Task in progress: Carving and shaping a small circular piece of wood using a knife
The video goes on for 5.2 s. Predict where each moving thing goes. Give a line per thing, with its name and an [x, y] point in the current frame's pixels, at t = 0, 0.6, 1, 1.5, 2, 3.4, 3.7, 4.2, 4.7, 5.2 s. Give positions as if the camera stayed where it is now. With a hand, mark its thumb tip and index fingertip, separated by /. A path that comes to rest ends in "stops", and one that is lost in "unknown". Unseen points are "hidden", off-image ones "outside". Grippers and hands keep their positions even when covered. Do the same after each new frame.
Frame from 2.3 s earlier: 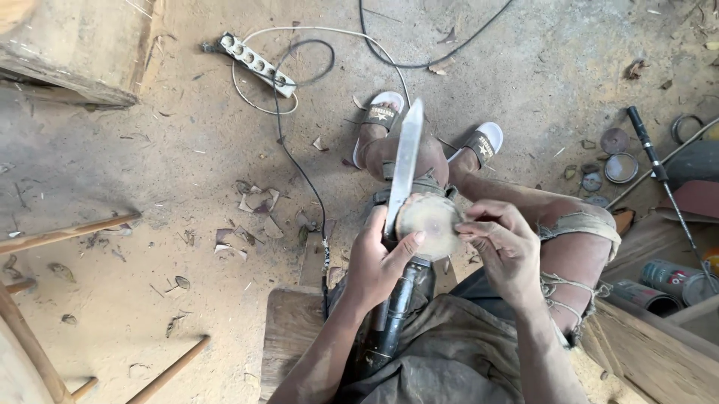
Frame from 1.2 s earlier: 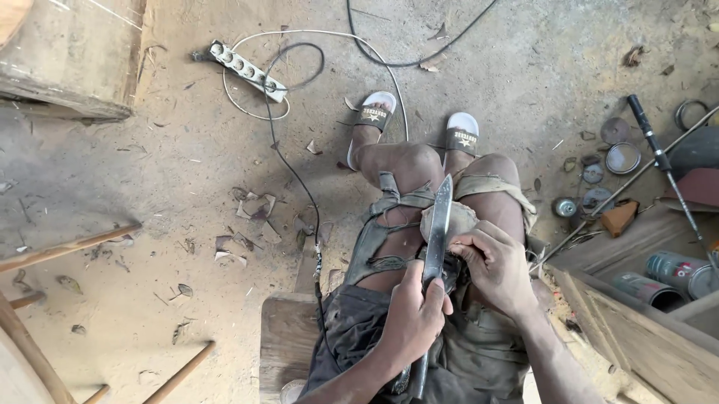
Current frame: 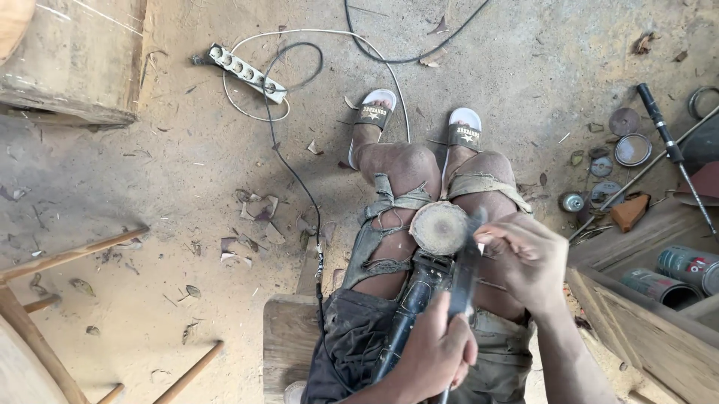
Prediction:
long knife: [458, 309] [363, 259] [366, 257] [360, 257] [374, 251] [454, 269] [451, 266] [455, 260] [449, 264] [413, 316]
angle grinder with round disc: [418, 294] [414, 306] [409, 306] [397, 309] [401, 310] [424, 284] [424, 284] [423, 281] [419, 282] [419, 290]
left hand: [467, 317]/[466, 316] [374, 270]/[376, 264] [380, 277]/[379, 272] [378, 274]/[374, 264] [392, 274]/[384, 263] [450, 291]/[445, 275] [445, 285]/[441, 278] [453, 281]/[443, 273] [444, 285]/[433, 281] [405, 346]/[406, 335]
right hand: [487, 236]/[478, 233] [419, 256]/[443, 200] [412, 258]/[431, 217] [386, 266]/[416, 207] [433, 239]/[434, 234] [477, 251]/[482, 243] [477, 249]/[480, 239] [476, 248]/[480, 239] [470, 253]/[474, 246] [533, 242]/[541, 246]

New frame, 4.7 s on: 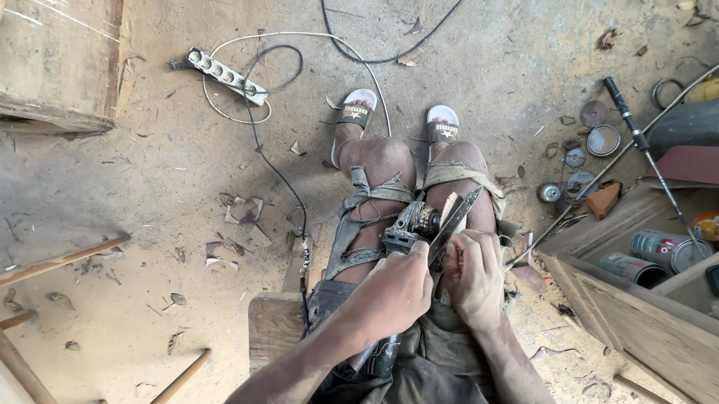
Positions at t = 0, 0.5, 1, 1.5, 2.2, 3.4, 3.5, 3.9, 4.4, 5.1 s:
long knife: [429, 256] [396, 308] [385, 289] [406, 246] [415, 231] [424, 235] [425, 238] [423, 244] [414, 267] [402, 311]
angle grinder with round disc: [400, 275] [400, 283] [406, 289] [411, 281] [413, 279] [411, 277] [411, 277] [408, 277] [406, 271] [402, 276]
left hand: [424, 277]/[415, 274] [389, 338]/[390, 328] [383, 313]/[382, 306] [404, 273]/[403, 259] [410, 256]/[411, 235] [418, 256]/[419, 253] [417, 260]/[418, 254] [417, 264]/[418, 248] [409, 286]/[407, 272] [391, 343]/[395, 327]
right hand: [448, 245]/[452, 237] [508, 230]/[516, 233] [443, 221]/[450, 222] [442, 223]/[451, 218] [446, 224]/[451, 217] [451, 226]/[454, 223] [451, 225]/[454, 223] [452, 228]/[454, 225] [451, 234]/[453, 229] [454, 239]/[456, 239]

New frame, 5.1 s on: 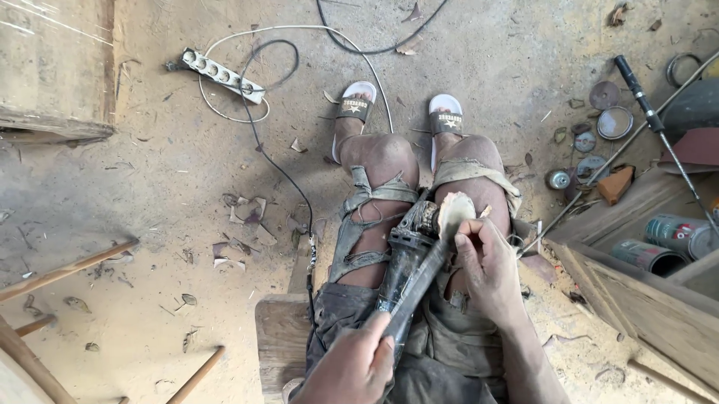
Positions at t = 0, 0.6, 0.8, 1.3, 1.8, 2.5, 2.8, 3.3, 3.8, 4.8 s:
long knife: [402, 314] [397, 290] [412, 282] [426, 266] [430, 269] [397, 268] [424, 211] [441, 194] [437, 190] [434, 236]
angle grinder with round disc: [402, 278] [406, 288] [401, 280] [404, 273] [405, 273] [415, 279] [415, 281] [417, 278] [418, 278] [420, 262]
left hand: [391, 347]/[395, 330] [393, 318]/[392, 307] [405, 310]/[405, 296] [420, 298]/[417, 287] [428, 296]/[422, 281] [397, 296]/[398, 288] [427, 230]/[422, 228] [454, 207]/[445, 216] [451, 203]/[440, 216] [433, 256]/[427, 260]
right hand: [455, 239]/[457, 239] [444, 243]/[447, 237] [447, 244]/[449, 240] [447, 244]/[450, 237] [452, 241]/[454, 239] [443, 240]/[449, 233] [444, 229]/[449, 232] [476, 221]/[471, 227] [448, 235]/[454, 233] [453, 223]/[452, 221]

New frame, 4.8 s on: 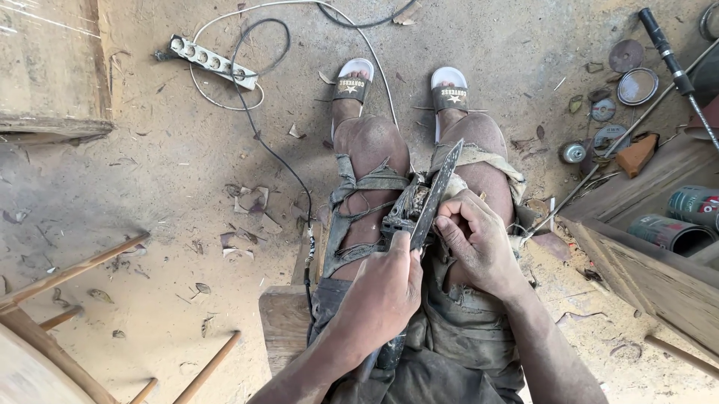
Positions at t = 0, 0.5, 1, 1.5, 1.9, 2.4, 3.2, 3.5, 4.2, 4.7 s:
long knife: [419, 238] [409, 274] [412, 281] [418, 264] [429, 294] [371, 259] [389, 247] [388, 238] [405, 244] [408, 248]
left hand: [418, 259]/[412, 263] [411, 295]/[404, 294] [417, 303]/[407, 301] [421, 287]/[411, 284] [430, 316]/[420, 314] [378, 283]/[373, 294] [391, 273]/[387, 269] [391, 264]/[387, 261] [410, 269]/[409, 263] [416, 273]/[411, 269]
right hand: [440, 223]/[440, 221] [440, 224]/[443, 225] [444, 225]/[445, 226] [447, 222]/[446, 226] [470, 215]/[465, 217] [468, 226]/[481, 203] [431, 221]/[433, 219] [426, 209]/[432, 209] stops

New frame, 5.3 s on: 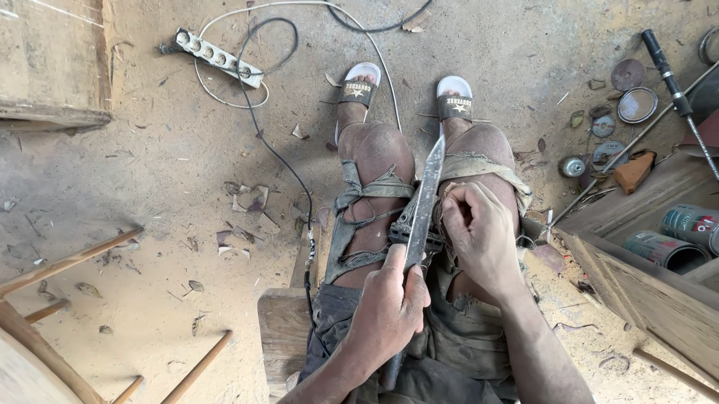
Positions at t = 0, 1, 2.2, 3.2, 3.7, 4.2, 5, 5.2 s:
long knife: [417, 245] [417, 226] [436, 192] [431, 232] [429, 254] [426, 284] [420, 236] [420, 241]
angle grinder with round disc: [409, 269] [424, 264] [416, 271] [418, 273] [419, 269] [410, 268] [414, 274] [416, 273]
left hand: [421, 276]/[417, 275] [415, 258]/[413, 247] [433, 199]/[426, 213] [427, 234]/[425, 250] [428, 265]/[418, 274] [425, 303]/[420, 306] [416, 250]/[411, 255] [416, 255]/[411, 262]
right hand: [447, 203]/[451, 209] [453, 200]/[459, 202] [454, 197]/[456, 202] [460, 214]/[458, 217] [459, 223]/[464, 219] [478, 221]/[478, 228] [448, 219]/[450, 213] [449, 221]/[452, 215]

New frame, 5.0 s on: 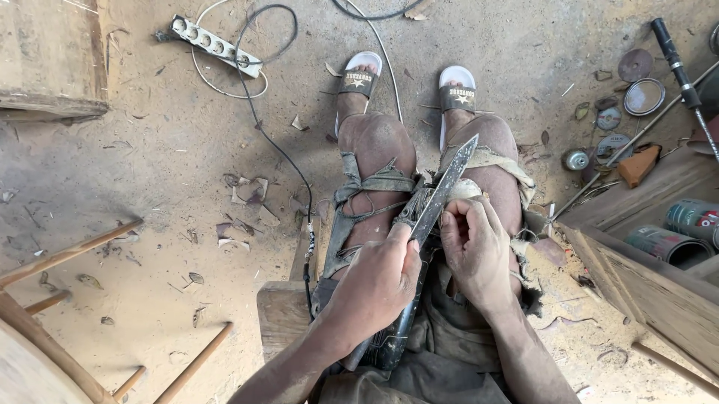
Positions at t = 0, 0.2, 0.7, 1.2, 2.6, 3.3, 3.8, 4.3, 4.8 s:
long knife: [418, 236] [418, 241] [416, 261] [415, 281] [414, 267] [383, 274] [399, 265] [402, 268] [420, 259]
angle grinder with round disc: [411, 275] [413, 273] [408, 265] [401, 265] [402, 265] [412, 271] [411, 271] [406, 266] [402, 259]
left hand: [414, 250]/[409, 255] [413, 255]/[408, 262] [415, 284]/[407, 287] [416, 300]/[408, 302] [411, 284]/[404, 289] [385, 295]/[382, 299] [401, 288]/[394, 286] [404, 291]/[397, 289] [421, 282]/[412, 275]
right hand: [447, 218]/[450, 212] [448, 219]/[451, 214] [449, 225]/[453, 219] [447, 224]/[452, 222] [442, 224]/[443, 221] [468, 224]/[468, 224] [439, 225]/[443, 220] [438, 222]/[441, 219] [445, 221]/[445, 219]

